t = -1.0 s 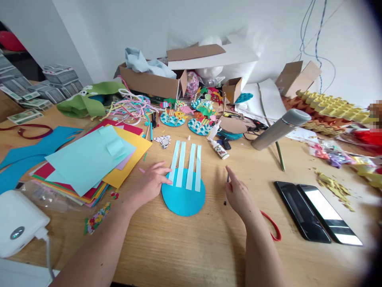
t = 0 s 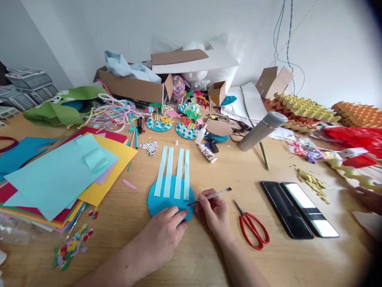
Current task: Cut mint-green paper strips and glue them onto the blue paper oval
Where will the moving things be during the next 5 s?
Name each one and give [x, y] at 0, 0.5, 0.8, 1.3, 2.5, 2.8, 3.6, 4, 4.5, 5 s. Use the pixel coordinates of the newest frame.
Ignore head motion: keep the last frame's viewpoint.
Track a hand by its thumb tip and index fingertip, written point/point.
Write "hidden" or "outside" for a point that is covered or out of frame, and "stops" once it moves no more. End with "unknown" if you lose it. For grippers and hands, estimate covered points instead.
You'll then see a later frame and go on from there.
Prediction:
pen: [210, 196] [209, 195] [209, 195] [209, 194] [207, 196] [207, 197] [201, 198] stops
left hand: [179, 230]/[188, 224] [177, 230]/[186, 227] [177, 230]/[187, 226] [178, 230]/[186, 225] [181, 229]/[187, 225] [182, 229]/[187, 224] [174, 235]/[175, 241] stops
right hand: [200, 194]/[201, 200] [198, 192]/[200, 200] [198, 192]/[199, 200] [197, 193]/[198, 200] [197, 194]/[199, 203] [198, 194]/[200, 203] [189, 196]/[190, 202] stops

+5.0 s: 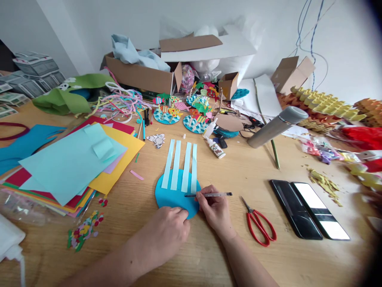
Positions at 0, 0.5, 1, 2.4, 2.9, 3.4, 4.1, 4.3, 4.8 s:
pen: [208, 195] [209, 194] [209, 195] [197, 195] [198, 196] [200, 195] [187, 195] stops
left hand: [181, 226]/[182, 234] [181, 227]/[181, 235] [181, 227]/[182, 234] [181, 238]/[180, 234] stops
right hand: [197, 192]/[199, 199] [197, 191]/[198, 198] [197, 192]/[198, 199] [188, 194]/[189, 196] [188, 195]/[189, 198] [191, 194]/[193, 197] [181, 193]/[183, 198] stops

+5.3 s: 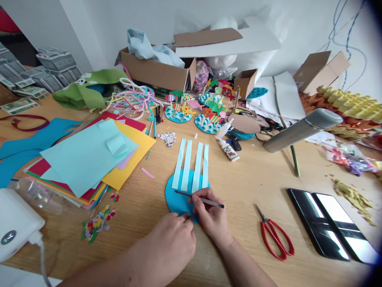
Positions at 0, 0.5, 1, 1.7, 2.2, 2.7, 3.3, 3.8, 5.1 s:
pen: [199, 199] [198, 199] [198, 200] [234, 191] [253, 201] [271, 199] [248, 199] [235, 199] [235, 199]
right hand: [193, 195]/[194, 200] [193, 195]/[193, 200] [192, 197]/[193, 203] [227, 187]/[226, 190] [231, 184]/[226, 183] [248, 173]/[246, 189] [237, 177]/[239, 180] [206, 165]/[208, 167] [184, 167]/[190, 150]

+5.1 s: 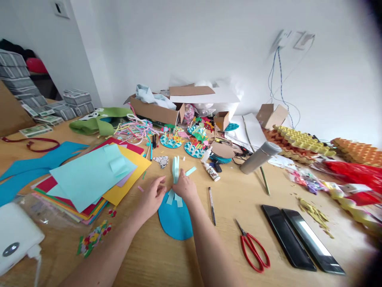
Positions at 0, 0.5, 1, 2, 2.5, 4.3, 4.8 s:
bunch of mint-green paper strips: [177, 183] [175, 184] [172, 179] [170, 180] [171, 176] [171, 189] [180, 202]
left hand: [165, 187]/[166, 179] [167, 191]/[169, 181] [163, 190]/[163, 178] [165, 183]/[166, 177] [166, 184]/[167, 176] [168, 184]/[169, 177] [176, 194]/[181, 193]
right hand: [175, 186]/[180, 171] [184, 183]/[187, 172] [170, 189]/[176, 170] [170, 192]/[175, 171] [170, 185]/[175, 171] [171, 188]/[176, 173] [180, 187]/[180, 176]

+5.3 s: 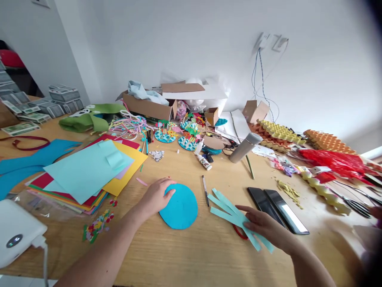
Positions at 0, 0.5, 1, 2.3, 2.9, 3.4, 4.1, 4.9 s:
bunch of mint-green paper strips: [209, 195] [231, 208] [226, 201] stops
white labeled glue bottle: [204, 162] [204, 162] [203, 159] [206, 160] [200, 180] [195, 179] [190, 182] [189, 183]
left hand: [178, 192]/[179, 184] [173, 234]/[182, 195] [166, 231]/[172, 206] [168, 217]/[167, 205] [167, 213]/[169, 202] [166, 213]/[169, 201] [167, 212]/[169, 201] [169, 211]/[172, 194]

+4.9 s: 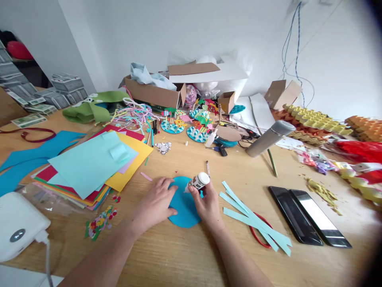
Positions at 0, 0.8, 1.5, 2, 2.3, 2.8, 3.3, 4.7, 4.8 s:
right hand: [190, 186]/[192, 185] [189, 186]/[191, 184] [189, 186]/[190, 184] [188, 186]/[191, 185] [189, 186]/[190, 185] [189, 186]/[191, 185] [192, 184]/[194, 183] [190, 197]/[191, 193] [190, 197]/[191, 194]

